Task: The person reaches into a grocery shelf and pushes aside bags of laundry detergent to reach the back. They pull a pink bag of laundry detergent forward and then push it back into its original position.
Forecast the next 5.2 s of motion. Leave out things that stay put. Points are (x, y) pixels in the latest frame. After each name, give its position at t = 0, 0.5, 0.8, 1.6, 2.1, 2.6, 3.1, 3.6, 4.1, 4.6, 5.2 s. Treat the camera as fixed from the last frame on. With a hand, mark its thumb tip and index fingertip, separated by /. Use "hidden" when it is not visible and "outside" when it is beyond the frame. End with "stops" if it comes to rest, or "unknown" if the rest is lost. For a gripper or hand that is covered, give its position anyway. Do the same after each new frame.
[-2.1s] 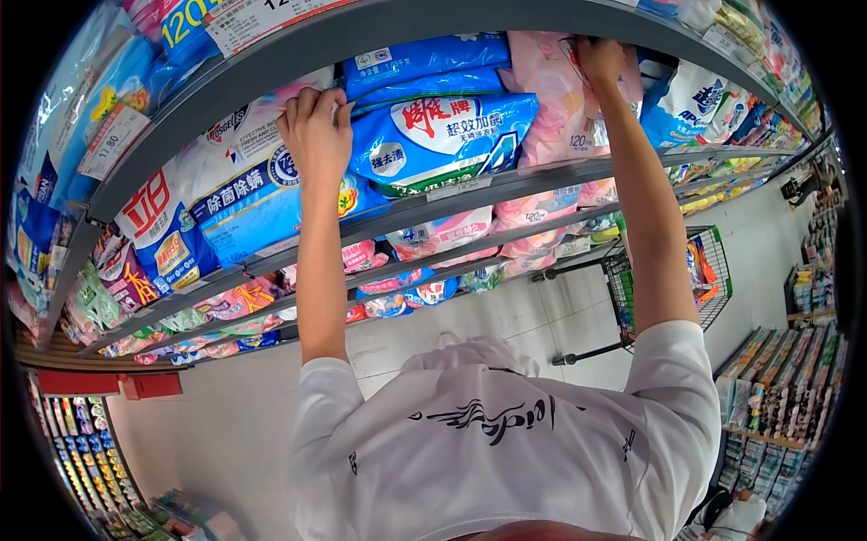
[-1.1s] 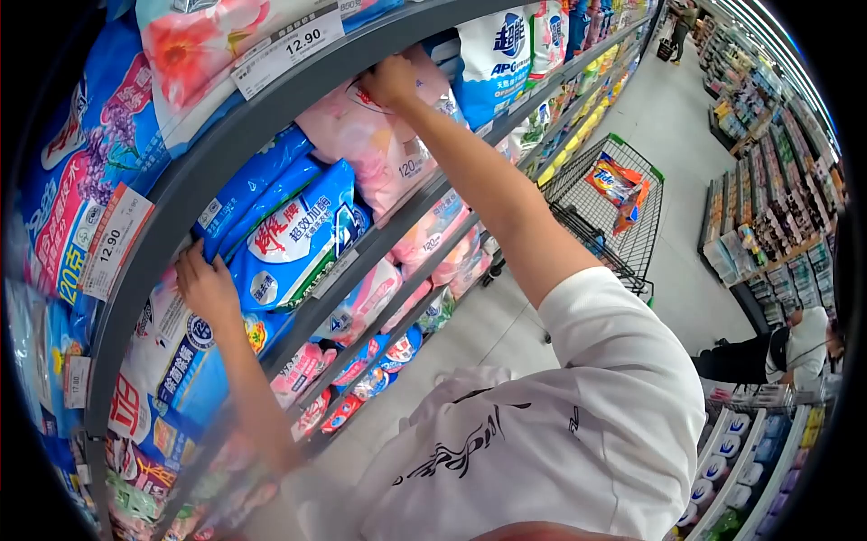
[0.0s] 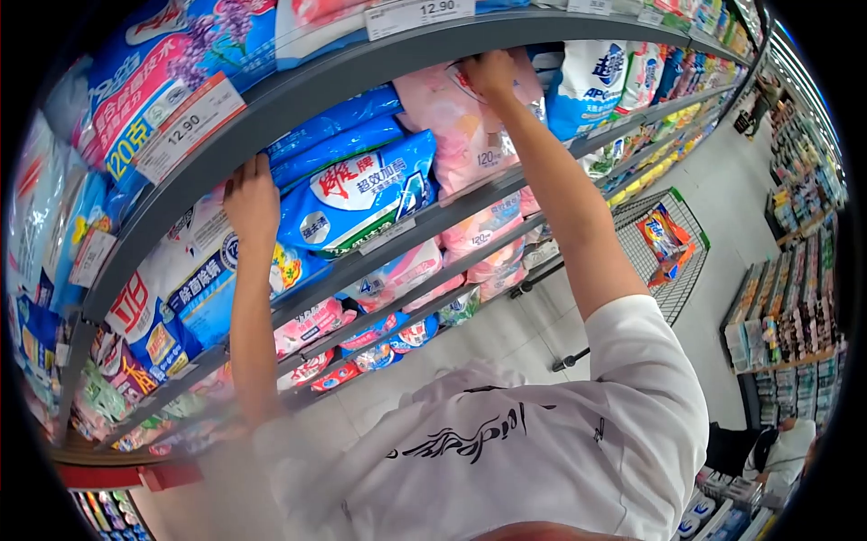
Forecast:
left hand: (259, 180)/(261, 163) (268, 183)/(259, 174) (265, 179)/(253, 169) (265, 179)/(259, 169) (265, 183)/(262, 176) stops

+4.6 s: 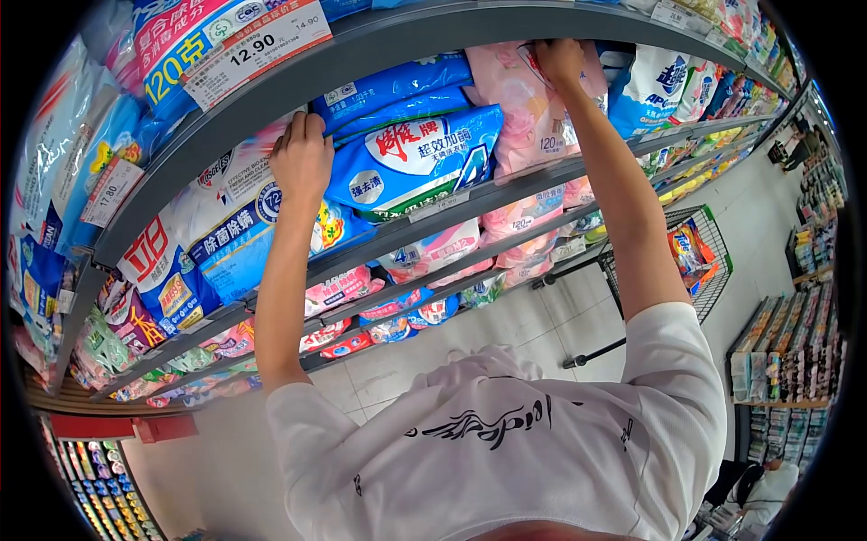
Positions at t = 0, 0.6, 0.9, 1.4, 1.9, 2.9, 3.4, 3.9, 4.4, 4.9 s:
left hand: (327, 133)/(320, 131) (325, 134)/(319, 127) (323, 137)/(317, 128) (314, 135)/(314, 131) (319, 136)/(314, 129) (323, 138)/(312, 131) (322, 137)/(312, 123) (317, 135)/(314, 133) (332, 126)/(315, 111) (373, 47)/(360, 36)

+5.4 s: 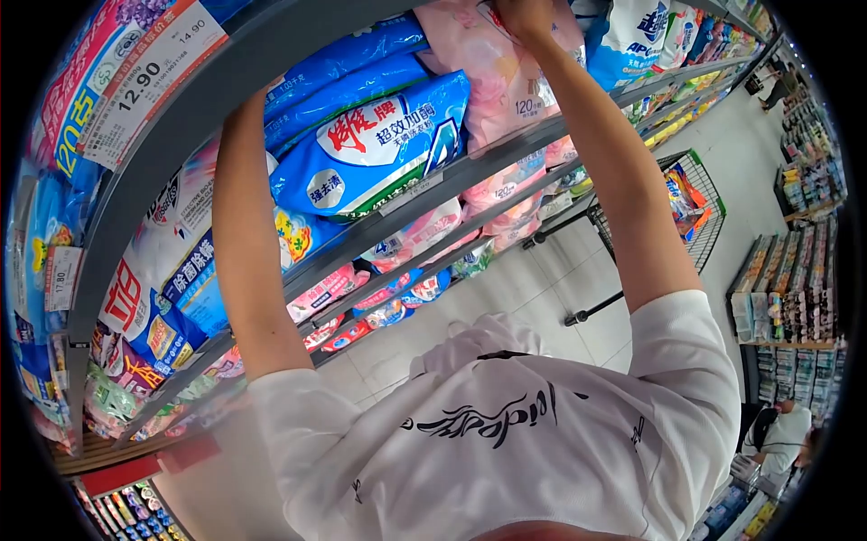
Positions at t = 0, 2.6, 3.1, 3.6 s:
pink laundry detergent bag: (501, 68) hidden hidden (482, 60)

